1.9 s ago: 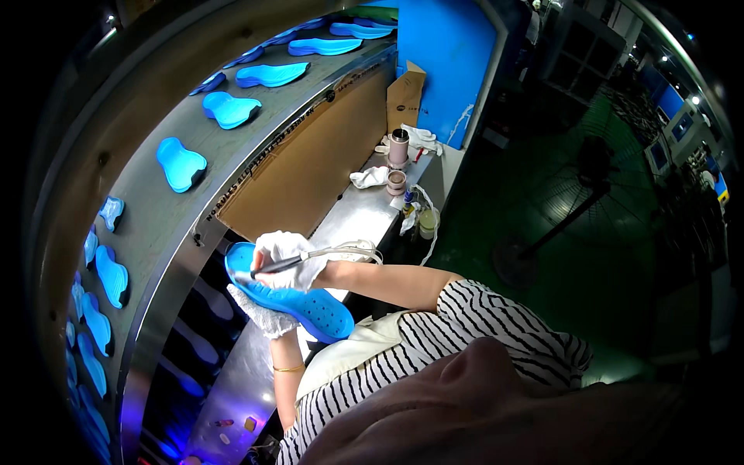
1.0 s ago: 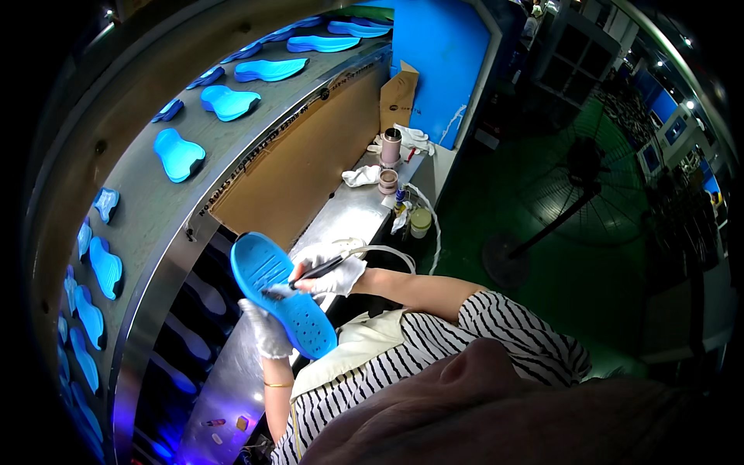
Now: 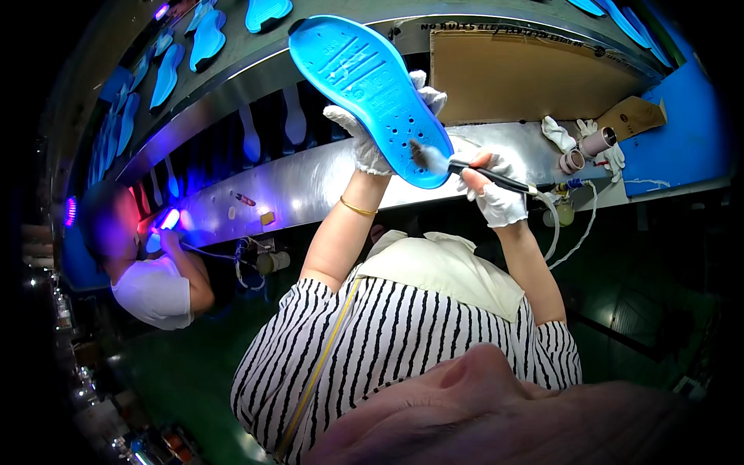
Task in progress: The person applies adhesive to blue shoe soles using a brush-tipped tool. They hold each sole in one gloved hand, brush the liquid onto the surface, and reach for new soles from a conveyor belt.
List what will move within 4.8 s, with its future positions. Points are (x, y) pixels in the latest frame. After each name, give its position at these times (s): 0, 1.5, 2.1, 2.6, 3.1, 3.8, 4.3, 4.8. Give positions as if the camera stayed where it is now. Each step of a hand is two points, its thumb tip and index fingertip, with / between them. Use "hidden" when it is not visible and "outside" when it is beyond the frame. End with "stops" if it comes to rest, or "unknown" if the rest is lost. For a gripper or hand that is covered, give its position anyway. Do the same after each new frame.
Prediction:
blue shoe sole: (372, 101) (423, 120) (377, 128) (446, 158) (424, 140) (420, 126) (409, 101) (405, 87)
black glue brush with hose: (479, 173) (472, 156) (493, 141) (478, 147) (462, 169) (486, 163) (475, 181) (452, 191)
left hand: (316, 119)/(409, 69) (428, 82)/(435, 94) (352, 85)/(403, 89) (416, 118)/(458, 126) (380, 109)/(434, 103) (359, 117)/(435, 105) (354, 114)/(424, 91) (350, 98)/(419, 76)
right hand: (456, 179)/(461, 170) (460, 169)/(458, 164) (477, 143)/(484, 133) (462, 139)/(472, 130) (445, 173)/(450, 160) (465, 166)/(467, 158) (448, 184)/(455, 176) (442, 195)/(442, 189)

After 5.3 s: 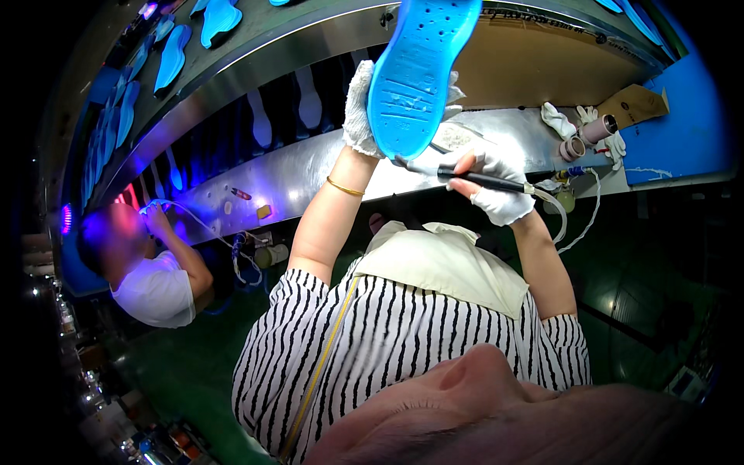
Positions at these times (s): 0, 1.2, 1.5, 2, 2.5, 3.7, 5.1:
blue shoe sole: (416, 65) (471, 136) (463, 97) (457, 101) (456, 104) outside outside
blue shoe sole: (282, 2) (282, 2) (282, 2) (282, 2) (282, 2) (282, 2) (384, 169)
black glue brush with hose: (471, 178) (514, 150) (489, 159) (469, 171) (504, 122) (538, 147) (474, 142)
left hand: (362, 59)/(434, 56) (455, 90)/(463, 105) (412, 70)/(463, 83) (408, 89)/(465, 92) (412, 93)/(460, 98) outside (324, 113)/(392, 104)
right hand: (449, 186)/(453, 179) (490, 164)/(492, 160) (465, 168)/(468, 164) (448, 167)/(454, 161) (483, 105)/(480, 103) (518, 140)/(526, 133) (456, 139)/(464, 131)

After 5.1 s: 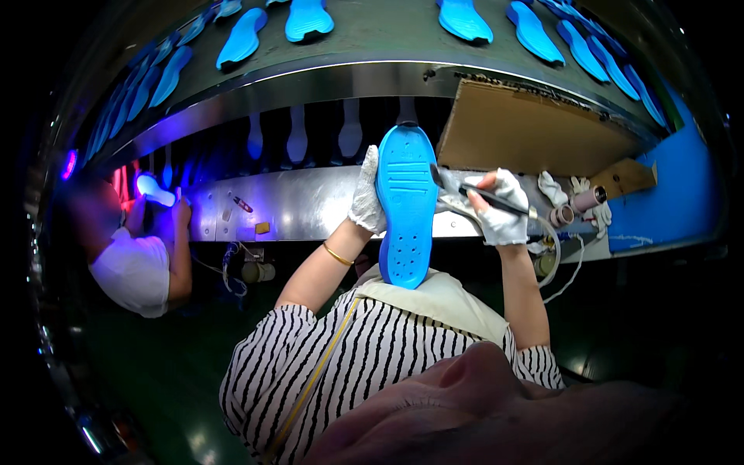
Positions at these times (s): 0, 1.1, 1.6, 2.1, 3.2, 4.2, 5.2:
blue shoe sole: (407, 206) (424, 209) (416, 165) (393, 145) (442, 167) (437, 191) (433, 173)
black glue brush with hose: (486, 196) (469, 232) (458, 232) (473, 226) (459, 229) (509, 189) (474, 229)
left hand: (366, 144)/(422, 151) (386, 159)/(436, 167) (368, 153)/(440, 152) (332, 146)/(430, 118) (460, 138)/(455, 143) (419, 158)/(450, 168) (396, 131)/(446, 136)
right hand: (471, 192)/(480, 186) (447, 229)/(456, 222) (442, 229)/(448, 224) (454, 226)/(460, 220) (448, 236)/(447, 231) (491, 182)/(502, 177) (455, 224)/(461, 218)

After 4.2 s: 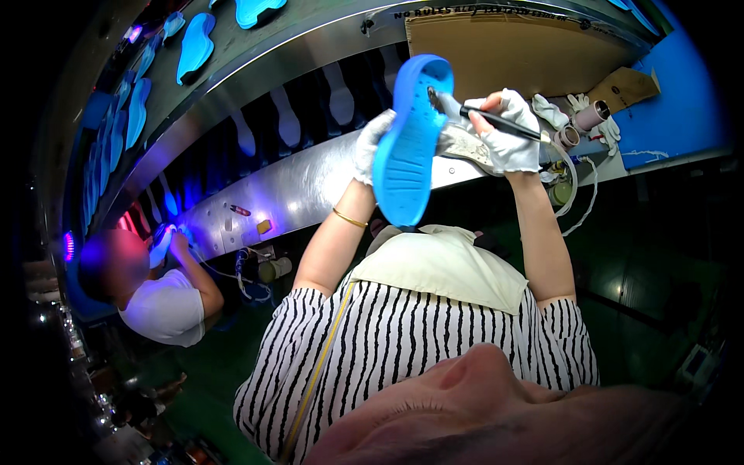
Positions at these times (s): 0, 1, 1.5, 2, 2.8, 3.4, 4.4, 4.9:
blue shoe sole: (410, 139) (402, 121) (415, 99) (400, 87) (409, 84) (461, 125) (428, 96) (403, 111)
black glue brush with hose: (491, 119) (460, 170) (459, 176) (466, 169) (474, 196) (476, 179) (455, 181) (437, 190)
left hand: (385, 110)/(422, 112) (350, 90)/(408, 79) (362, 105)/(427, 87) (343, 101)/(411, 67) (346, 81)/(426, 68) (426, 87)/(442, 99) (377, 85)/(433, 87) (363, 108)/(418, 94)
right hand: (469, 115)/(480, 107) (438, 170)/(442, 161) (442, 173)/(446, 165) (438, 177)/(442, 171) (450, 202)/(456, 194) (453, 198)/(455, 191) (433, 188)/(435, 179) (417, 189)/(421, 181)

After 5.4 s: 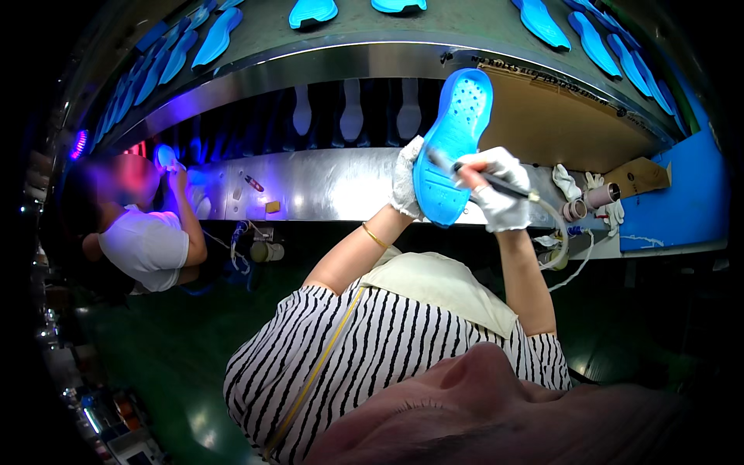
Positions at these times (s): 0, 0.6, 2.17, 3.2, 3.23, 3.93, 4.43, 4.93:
blue shoe sole: (452, 145) (467, 152) outside (457, 6) stops
blue shoe sole: (399, 5) (399, 5) (399, 5) (313, 14) (306, 16) (354, 185) (399, 168) (404, 164)
black glue brush with hose: (488, 180) (510, 142) (531, 175) (512, 171) (515, 173) (511, 182) (470, 141) (466, 149)
left hand: (418, 136)/(464, 140) (435, 138)/(472, 147) (426, 17)/(406, 3) (368, 31)/(360, 21) (367, 32)/(358, 21) (342, 120)/(398, 120) (374, 134)/(425, 127) (384, 135)/(427, 125)
right hand: (463, 170)/(467, 169) (497, 143)/(501, 138) (515, 172)/(522, 164) (499, 168)/(503, 161) (499, 170)/(504, 163) (496, 181)/(501, 172) (453, 139)/(462, 133) (447, 143)/(457, 134)

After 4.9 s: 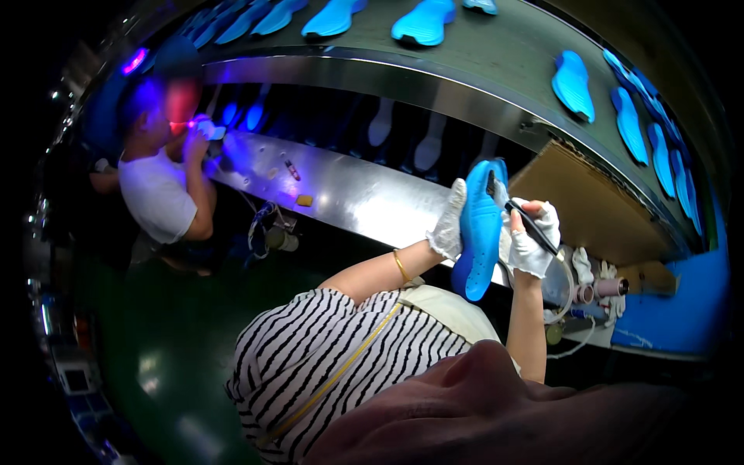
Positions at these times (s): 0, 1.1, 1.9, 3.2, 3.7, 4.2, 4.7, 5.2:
blue shoe sole: (480, 229) (469, 234) (459, 161) (500, 194) (497, 195) (458, 202) (495, 229) (490, 212)
black glue brush with hose: (527, 223) (520, 262) (496, 258) (512, 255) (525, 247) (537, 247) (545, 243) (517, 248)
left hand: (456, 179)/(496, 181) (459, 207)/(486, 217) (409, 149)/(495, 148) (520, 169)/(513, 178) (520, 168)/(515, 170) (451, 148)/(493, 183) (483, 187)/(512, 201) (469, 166)/(514, 185)
right hand: (511, 210)/(524, 206) (505, 254)/(512, 251) (481, 254)/(487, 249) (490, 259)/(495, 253) (510, 250)/(514, 249) (522, 240)/(533, 236) (528, 229)/(542, 224) (505, 237)/(512, 233)

